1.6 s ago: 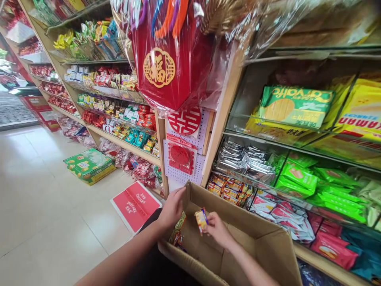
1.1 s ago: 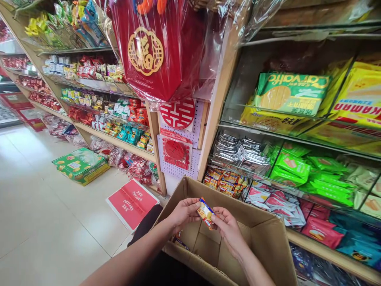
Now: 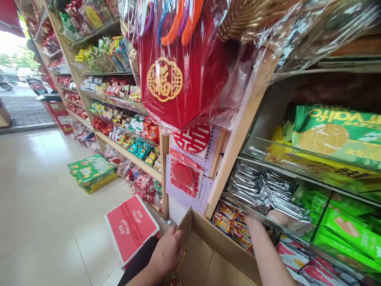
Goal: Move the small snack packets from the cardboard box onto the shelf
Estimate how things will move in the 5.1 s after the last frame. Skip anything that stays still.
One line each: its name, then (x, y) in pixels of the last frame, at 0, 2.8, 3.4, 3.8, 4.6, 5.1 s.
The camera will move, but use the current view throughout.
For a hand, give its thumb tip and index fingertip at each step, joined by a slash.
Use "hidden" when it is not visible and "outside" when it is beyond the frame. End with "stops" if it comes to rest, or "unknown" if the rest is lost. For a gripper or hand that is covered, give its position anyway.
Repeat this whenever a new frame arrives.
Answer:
small orange snack packet: hidden outside (223, 277) (251, 238) hidden hidden
left hand: (180, 248)/(184, 240) (178, 244)/(185, 231) (219, 266)/(217, 269) (191, 242)/(194, 227) (178, 249)/(181, 248) (178, 248)/(181, 247)

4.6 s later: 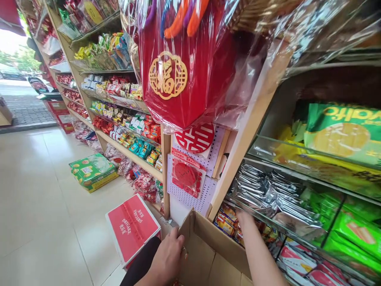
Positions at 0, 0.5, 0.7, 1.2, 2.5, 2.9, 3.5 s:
small orange snack packet: hidden hidden hidden hidden hidden outside (223, 272)
left hand: (180, 251)/(183, 250) (180, 250)/(183, 249) (181, 249)/(183, 248) (179, 251)/(182, 250) (179, 253)/(181, 251) (181, 249)/(185, 240) (221, 275)/(215, 256)

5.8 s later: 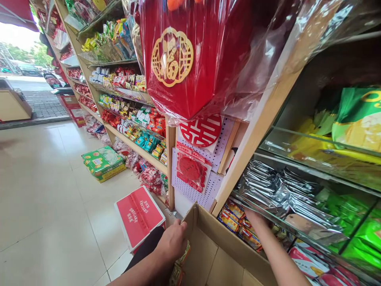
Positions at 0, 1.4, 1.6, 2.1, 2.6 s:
small orange snack packet: hidden (200, 268) (223, 259) (229, 263) (230, 268)
left hand: (183, 240)/(185, 234) (184, 236)/(192, 221) (218, 257)/(217, 239) (228, 263)/(220, 233) (230, 269)/(226, 248)
right hand: (239, 194)/(242, 194) (201, 278)/(203, 264) (233, 275)/(229, 262) outside/(248, 262) (245, 275)/(244, 265)

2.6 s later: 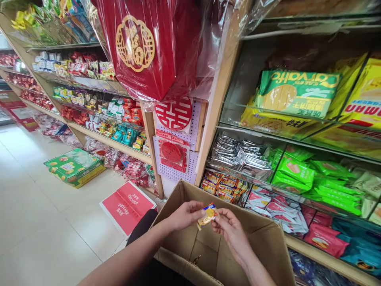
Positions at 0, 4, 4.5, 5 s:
small orange snack packet: hidden hidden (216, 202) (244, 222)

